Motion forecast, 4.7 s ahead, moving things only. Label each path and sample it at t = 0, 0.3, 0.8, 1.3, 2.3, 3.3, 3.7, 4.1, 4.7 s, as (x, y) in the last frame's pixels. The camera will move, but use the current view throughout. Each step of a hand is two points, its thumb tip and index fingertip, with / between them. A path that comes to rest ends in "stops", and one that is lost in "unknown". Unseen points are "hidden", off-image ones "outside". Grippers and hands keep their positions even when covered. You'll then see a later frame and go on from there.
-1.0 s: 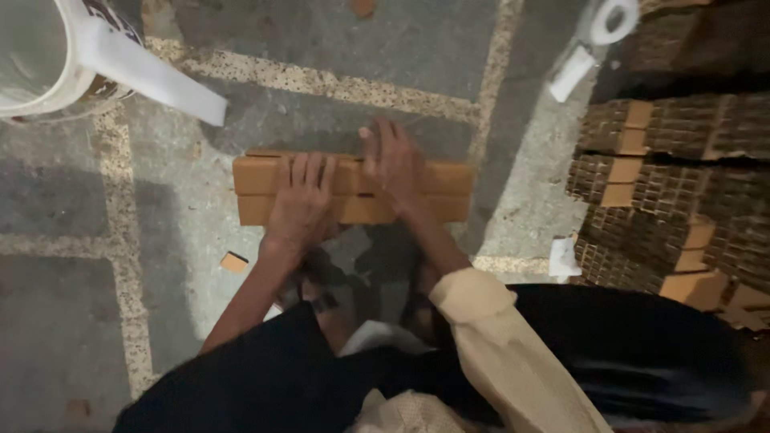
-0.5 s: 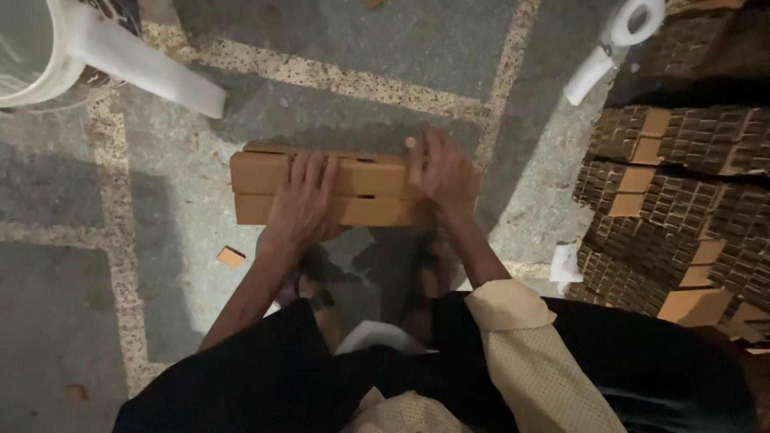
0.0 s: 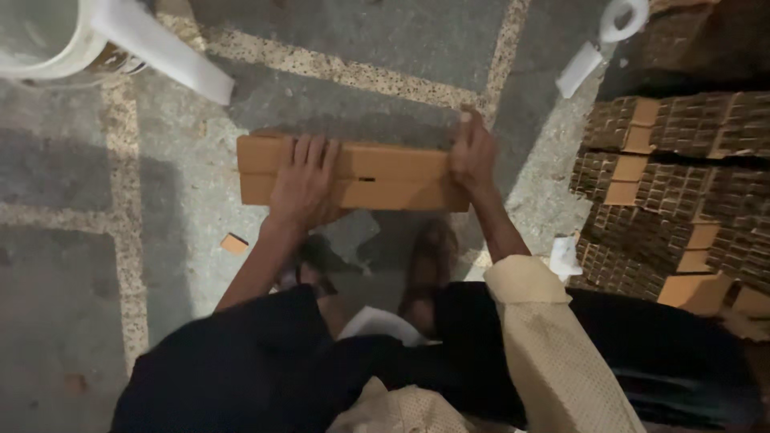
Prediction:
bundle of folded brown cardboard strips: (355, 176) (356, 177) (353, 175) (353, 175) (367, 179) (396, 107) (387, 106) stops
left hand: (350, 200)/(333, 138) (352, 209)/(335, 146) (349, 206)/(334, 138) (352, 205)/(331, 142) (259, 146)/(238, 129) (255, 21)/(272, 41) (248, 40)/(248, 35) (254, 44)/(254, 38) (254, 47)/(256, 40)
right hand: (457, 121)/(458, 104) (462, 124)/(460, 107) (497, 116)/(475, 105) (516, 130)/(480, 127) (504, 129)/(473, 148) (540, 83)/(504, 101) (537, 78)/(495, 101) (538, 80)/(485, 104) (535, 78)/(487, 103)

